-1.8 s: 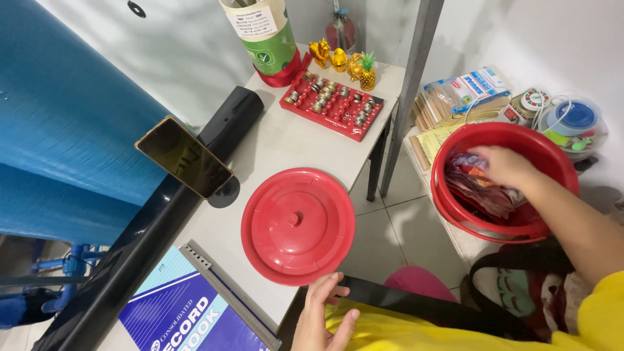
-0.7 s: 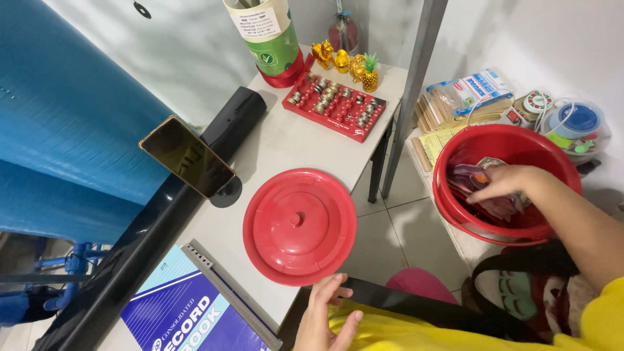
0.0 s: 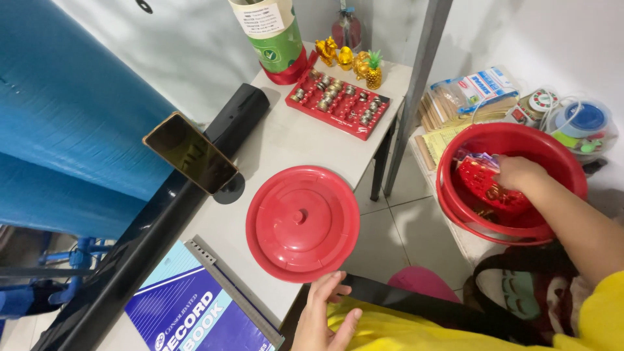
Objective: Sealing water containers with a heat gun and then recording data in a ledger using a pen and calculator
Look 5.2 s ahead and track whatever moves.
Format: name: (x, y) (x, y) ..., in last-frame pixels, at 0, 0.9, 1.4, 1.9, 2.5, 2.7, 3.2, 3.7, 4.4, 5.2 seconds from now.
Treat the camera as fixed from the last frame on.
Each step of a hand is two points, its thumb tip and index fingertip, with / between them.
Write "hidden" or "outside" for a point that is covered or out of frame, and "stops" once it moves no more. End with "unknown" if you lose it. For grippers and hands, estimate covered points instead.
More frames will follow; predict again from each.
red round bucket lid: (302, 223) (324, 227) hidden hidden hidden hidden hidden hidden hidden hidden
blue record book: (198, 308) (195, 342) outside outside outside stops
black pen: hidden hidden hidden (212, 343) (219, 339) (214, 334) (225, 293) (232, 316) outside (242, 304)
left hand: (355, 310)/(338, 275) outside outside outside outside outside outside outside/(221, 348) outside outside
right hand: (497, 177)/(496, 157) (325, 218)/(319, 218) unknown

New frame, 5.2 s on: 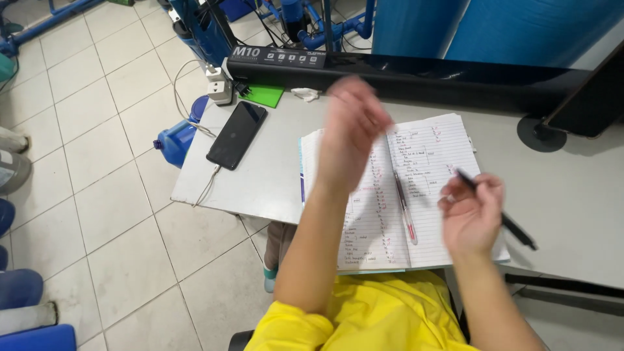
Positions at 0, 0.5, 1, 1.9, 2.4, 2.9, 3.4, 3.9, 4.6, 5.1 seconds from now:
black pen: (495, 209) (459, 183) (456, 173) (457, 171) (454, 169) (453, 168) (455, 167) (469, 162) (510, 173) (498, 169)
clear red-ink pen: (406, 209) (406, 209) (386, 165) (377, 126) (377, 127) (376, 130) (377, 130) (383, 140) (387, 146) (386, 151)
left hand: (358, 110)/(367, 96) (413, 240)/(405, 214) (396, 181)/(396, 174) (399, 165)/(394, 148) (400, 167)/(393, 155) (399, 176)/(394, 162) (400, 176)/(395, 163) (397, 177)/(394, 162) (382, 178)/(388, 167) (384, 181)/(387, 170)
right hand: (469, 184)/(466, 181) (416, 168)/(426, 177) (411, 157)/(420, 167) (422, 164)/(429, 179) (422, 169)/(430, 182) (423, 167)/(431, 180) (426, 167)/(434, 181) (428, 159)/(434, 170) (455, 154)/(467, 155) (457, 165)/(465, 178)

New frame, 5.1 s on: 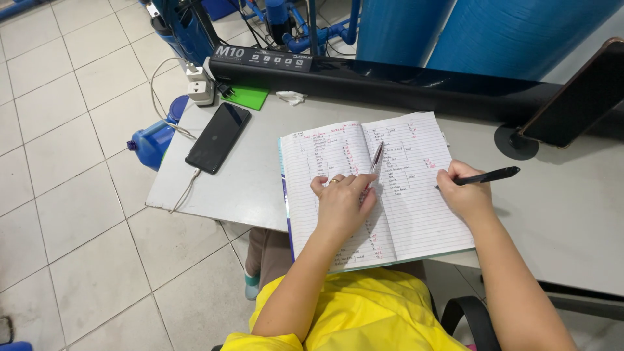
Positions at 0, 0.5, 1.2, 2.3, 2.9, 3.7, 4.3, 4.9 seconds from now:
black pen: (479, 178) (479, 177) (385, 187) (389, 191) (389, 191) (358, 188) (372, 185) (457, 160)
clear red-ink pen: (375, 161) (375, 162) (427, 177) (480, 177) (480, 175) (401, 223) (384, 201) (384, 201)
left hand: (370, 189)/(374, 179) (370, 190)/(373, 180) (430, 229)/(425, 213) (406, 260)/(402, 227) (398, 253)/(399, 231) (376, 239)/(372, 226) (388, 235)/(381, 222) (429, 248)/(428, 202)
right hand: (440, 174)/(448, 187) (443, 174)/(451, 187) (423, 178)/(420, 171) (452, 169)/(454, 183) (455, 171)/(457, 183) (408, 206)/(393, 194) (405, 199)/(390, 176) (432, 148)/(433, 143)

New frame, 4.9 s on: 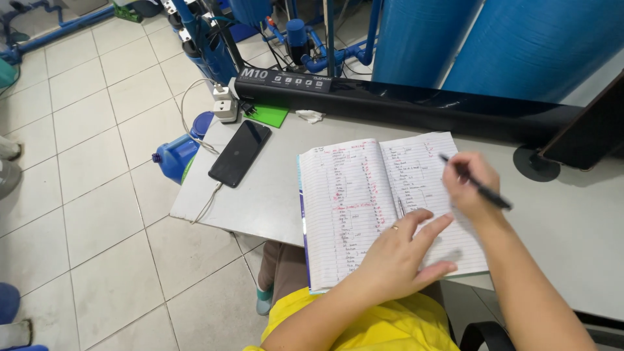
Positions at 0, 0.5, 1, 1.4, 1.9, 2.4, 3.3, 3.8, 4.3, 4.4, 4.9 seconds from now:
black pen: (475, 181) (481, 146) (478, 149) (469, 145) (471, 154) (468, 156) (453, 252) (515, 234) (540, 247) (540, 251) (531, 251)
clear red-ink pen: (400, 209) (400, 209) (400, 209) (400, 209) (400, 209) (400, 209) (400, 209) (441, 206) (482, 203) stops
left hand: (448, 269)/(446, 221) (394, 212)/(385, 187) (384, 169)/(357, 133) (391, 172)/(370, 138) (355, 159)/(337, 146) (353, 159)/(336, 148) (420, 282)/(410, 224) (493, 339)/(534, 326) (321, 269)/(306, 209) (326, 276)/(311, 211) (325, 275)/(316, 209)
right hand: (450, 168)/(450, 164) (449, 133)/(446, 132) (449, 135)/(447, 133) (443, 133)/(446, 127) (431, 139)/(441, 141) (436, 137)/(445, 136) (434, 240)/(440, 228) (480, 218)/(498, 208) (511, 211)/(516, 214) (512, 213)/(518, 216) (491, 223)/(514, 217)

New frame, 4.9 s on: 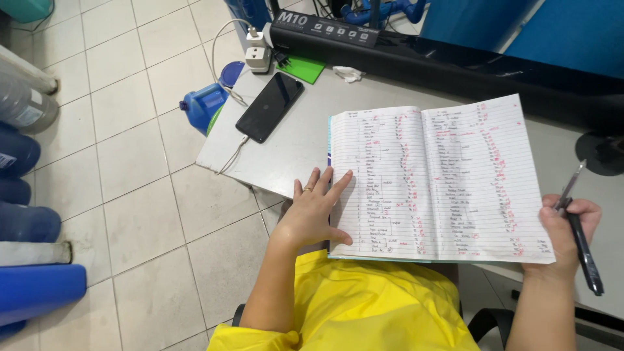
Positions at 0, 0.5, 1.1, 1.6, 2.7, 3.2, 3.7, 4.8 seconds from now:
black pen: (582, 249) (586, 247) (591, 247) (590, 248) (592, 249) (533, 256) (474, 224) (441, 185)
clear red-ink pen: (569, 187) (575, 188) (580, 190) (580, 190) (585, 190) (531, 200) (491, 175) (532, 118)
left hand: (351, 242)/(349, 174) (355, 242)/(349, 179) (355, 239)/(350, 181) (415, 210)/(390, 173) (465, 278)/(473, 243) (460, 211)/(446, 164) (360, 217)/(348, 172) (457, 247)/(450, 213)
right hand: (543, 212)/(573, 209) (538, 215)/(575, 211) (542, 217)/(577, 214) (541, 217)/(578, 214) (539, 216)/(578, 213) (474, 226)/(507, 215) (475, 213)/(466, 188) (482, 104)/(493, 110)

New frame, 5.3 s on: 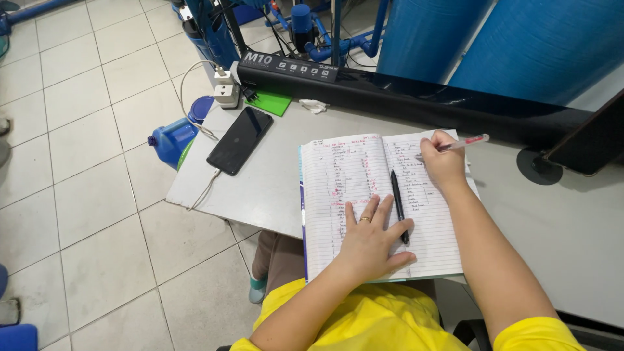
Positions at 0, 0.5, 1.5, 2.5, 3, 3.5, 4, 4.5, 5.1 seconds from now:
clear red-ink pen: (454, 145) (450, 146) (497, 166) (503, 155) (502, 154) (509, 169) (504, 166) (506, 157) (505, 155)
left hand: (416, 255)/(411, 224) (416, 255)/(410, 224) (405, 267)/(404, 225) (446, 283)/(445, 248) (445, 283)/(443, 249) (438, 289)/(438, 253) (423, 285)/(426, 250) stops
right hand: (424, 141)/(428, 153) (424, 146)/(428, 156) (462, 139)/(470, 139) (471, 150)/(478, 163) (473, 152)/(479, 163) (478, 137)/(488, 142) (479, 136)/(482, 142) (475, 144)/(480, 160) (475, 147)/(479, 160)

